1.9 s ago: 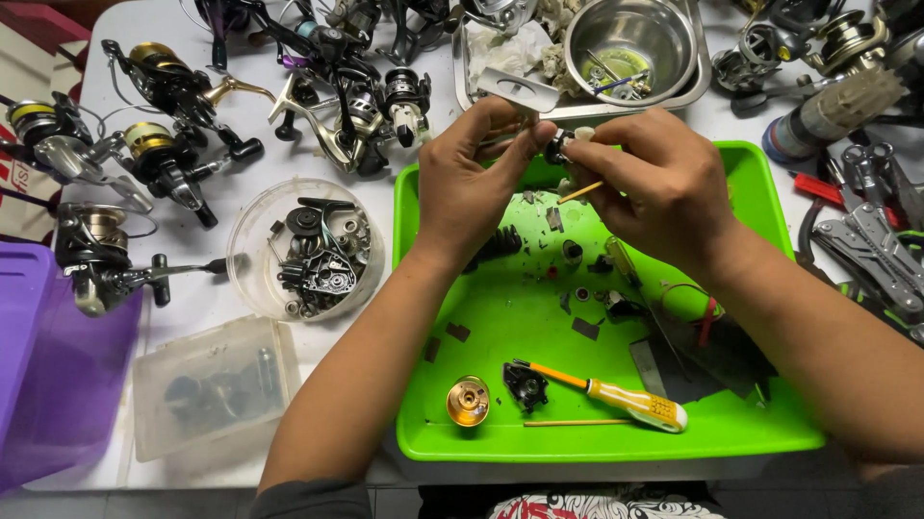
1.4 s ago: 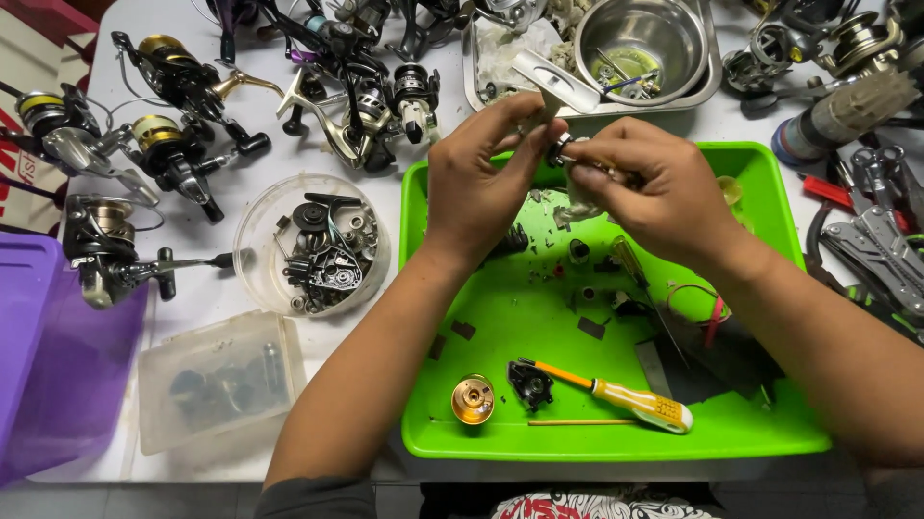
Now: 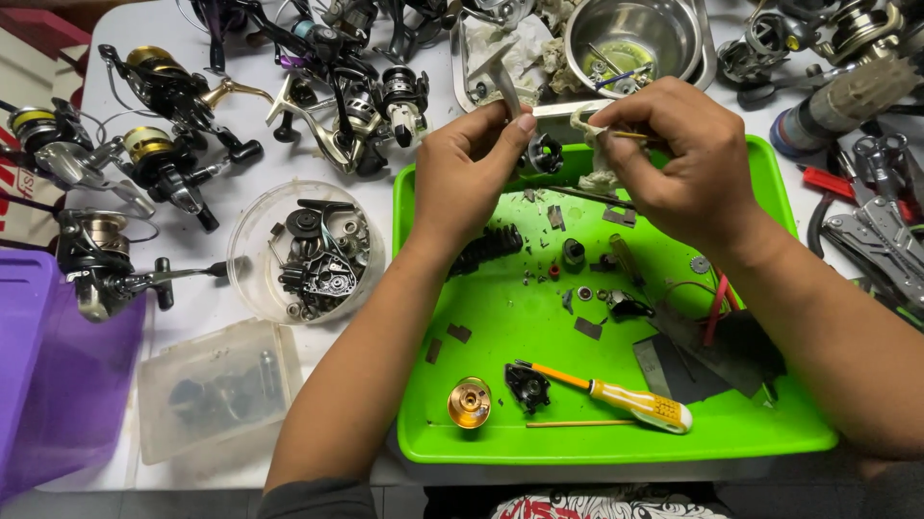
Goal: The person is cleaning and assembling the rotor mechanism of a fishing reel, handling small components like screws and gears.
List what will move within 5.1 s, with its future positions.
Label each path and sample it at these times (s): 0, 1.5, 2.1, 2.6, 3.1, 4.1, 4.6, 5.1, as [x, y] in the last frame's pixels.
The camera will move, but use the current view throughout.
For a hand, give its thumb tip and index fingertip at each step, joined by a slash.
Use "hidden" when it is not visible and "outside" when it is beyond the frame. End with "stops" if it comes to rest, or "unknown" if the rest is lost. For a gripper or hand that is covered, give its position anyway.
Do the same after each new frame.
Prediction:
silver and black reel body frame: [531, 136] [569, 154] [570, 155] [570, 157] [569, 162] [565, 164] [568, 159] [571, 153]
crumpled stained white rag: [596, 151] [584, 193] [589, 190] [586, 188] [584, 185] [583, 173] [576, 163] [569, 153]
thin wooden stick: [630, 136] [597, 161] [593, 156] [603, 154] [599, 159] [590, 197] [601, 179] [606, 162]
left hand: [529, 123]/[535, 112] [580, 202]/[575, 114] [583, 201]/[576, 120] [585, 200]/[568, 115] [589, 207]/[575, 114] [577, 213]/[578, 125] [583, 204]/[574, 115] [583, 202]/[569, 137]
right hand: [607, 131]/[600, 126] [592, 162]/[576, 152] [578, 159]/[571, 149] [581, 159]/[572, 148] [585, 165]/[571, 139] [571, 184]/[567, 181] [579, 175]/[571, 159] [576, 160]/[576, 145]

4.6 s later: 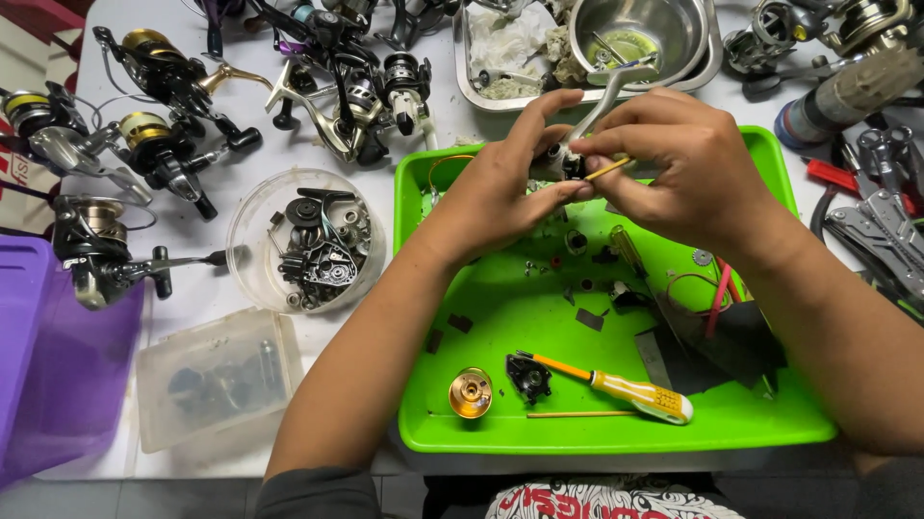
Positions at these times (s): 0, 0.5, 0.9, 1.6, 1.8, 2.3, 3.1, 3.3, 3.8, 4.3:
silver and black reel body frame: [573, 148] [576, 142] [553, 119] [548, 111] [552, 112] [556, 118] [558, 116] [556, 119] stops
thin wooden stick: [606, 169] [612, 151] [626, 145] [650, 135] [641, 144] [609, 170] [617, 179] [599, 182] [604, 193] [591, 194]
left hand: [588, 195]/[580, 103] [588, 192]/[574, 125] [574, 162]/[577, 105] [569, 154]/[567, 90] [570, 154]/[572, 88] [559, 163]/[580, 100] [568, 159]/[582, 103] [564, 159]/[581, 103] [563, 167]/[586, 100] [563, 168]/[581, 115]
right hand: [584, 165]/[576, 148] [582, 150]/[581, 134] [591, 134]/[592, 111] [599, 132]/[603, 128] [592, 139]/[598, 136] [578, 145]/[578, 134] [598, 145]/[585, 139] [587, 140]/[579, 140] stops

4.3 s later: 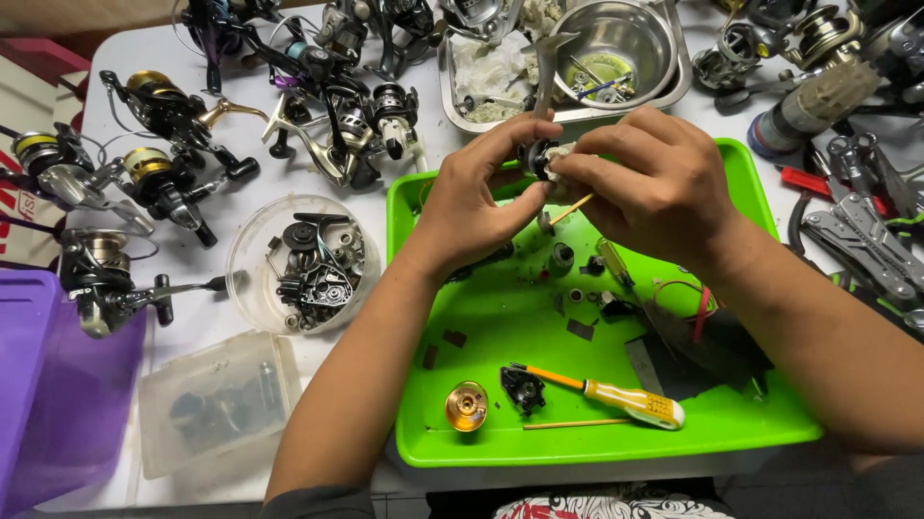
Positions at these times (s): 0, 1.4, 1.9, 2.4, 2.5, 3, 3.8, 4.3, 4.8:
silver and black reel body frame: [540, 144] [521, 131] [510, 128] [444, 96] [443, 95] [471, 105] [585, 217] [574, 199] [568, 179]
crumpled stained white rag: [560, 167] [654, 94] [797, 135] [555, 28] [535, 23] [510, 69] stops
thin wooden stick: [572, 209] hidden hidden hidden hidden outside [612, 118] [749, 137] [698, 162]
left hand: [544, 185]/[558, 135] [532, 168]/[535, 115] [520, 161]/[521, 103] [442, 134]/[448, 80] [438, 134]/[447, 82] [447, 139]/[470, 88] [568, 227]/[589, 203] [564, 206]/[583, 180] [556, 183]/[576, 156]
right hand: [564, 165]/[559, 163] [704, 66]/[682, 34] [852, 88]/[900, 140] outside/[625, 11] outside/[604, 3] outside/[517, 3] [579, 141]/[589, 156] [749, 100]/[663, 146] [703, 143]/[659, 170]

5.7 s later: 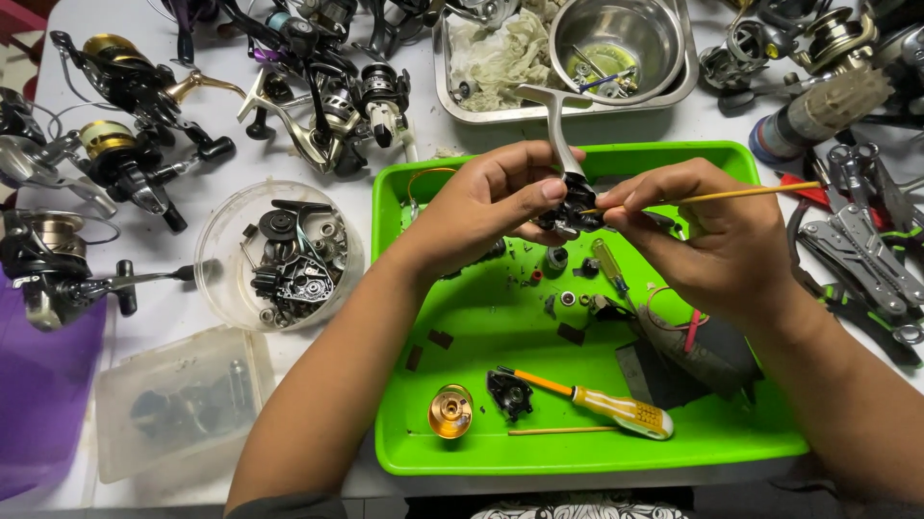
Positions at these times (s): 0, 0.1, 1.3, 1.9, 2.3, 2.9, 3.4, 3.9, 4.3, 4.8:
thin wooden stick: [699, 199] [696, 203] [725, 185] [709, 196] [694, 203] [662, 244] [678, 216] [665, 228] [673, 217] [675, 206]
right hand: [610, 223]/[629, 206] [609, 221]/[626, 207] [628, 207]/[650, 198] [622, 207]/[631, 193] [611, 208]/[622, 195] [601, 226]/[597, 230] [602, 216]/[605, 207] [604, 215]/[597, 216] [601, 217]/[603, 209] [602, 209]/[607, 200]

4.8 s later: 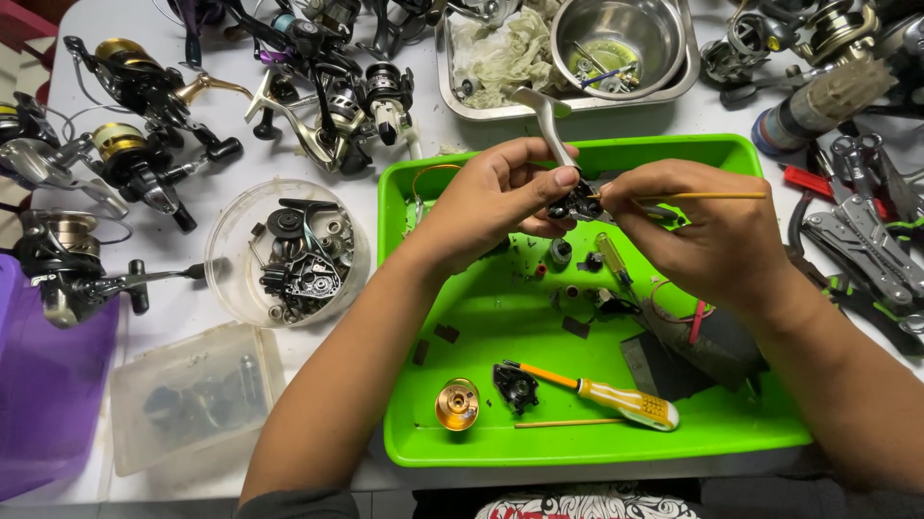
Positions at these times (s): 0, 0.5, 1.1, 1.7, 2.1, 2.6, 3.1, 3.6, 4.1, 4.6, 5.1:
silver and black reel body frame: [573, 180] [569, 162] [572, 167] [582, 186] [585, 193] stops
thin wooden stick: [679, 196] [741, 148] [747, 135] [712, 161] [678, 191] [690, 190] [688, 196] [693, 191] [694, 178] [692, 192] [695, 205]
left hand: [569, 177]/[578, 161] [560, 165]/[573, 129] [554, 168]/[572, 140] [565, 186]/[589, 160] [571, 196]/[593, 152] [575, 202]/[596, 149] [578, 205]/[599, 150] [577, 204]/[599, 150] [573, 202]/[600, 152] [572, 197]/[597, 155] [578, 204]/[601, 146]
right hand: [606, 201]/[612, 191] [645, 166]/[651, 158] [640, 165]/[658, 143] [622, 188]/[632, 157] [615, 196]/[614, 190] [618, 197]/[623, 196] [616, 196]/[623, 200] [617, 196]/[624, 192] [617, 198]/[617, 185] [617, 204]/[620, 194] [617, 205]/[617, 201]

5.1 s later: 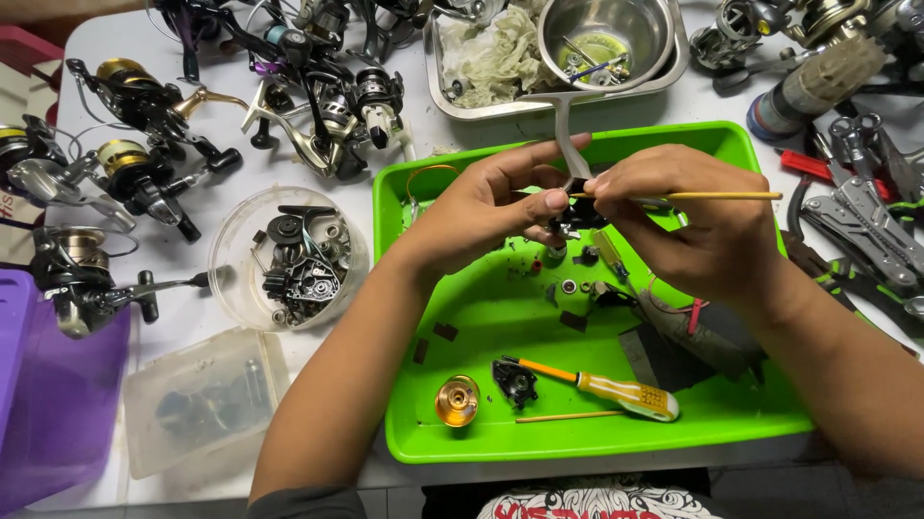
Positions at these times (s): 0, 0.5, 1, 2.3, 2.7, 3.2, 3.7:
silver and black reel body frame: [579, 187] [580, 186] [578, 184] [578, 185] [563, 154] [541, 124] [536, 105]
thin wooden stick: [679, 195] [691, 171] [675, 191] [678, 179] [781, 91] [654, 271] [585, 370]
left hand: [565, 199]/[587, 140] [562, 199]/[581, 152] [561, 192]/[585, 140] [562, 191]/[583, 152] [546, 166]/[556, 114] [518, 135]/[507, 84] [511, 121]/[501, 63]
right hand: [603, 198]/[602, 194] [613, 194]/[614, 182] [606, 195]/[605, 192] [603, 196]/[608, 189] [701, 124]/[698, 101] [634, 343]/[600, 320] [599, 316]/[577, 297]

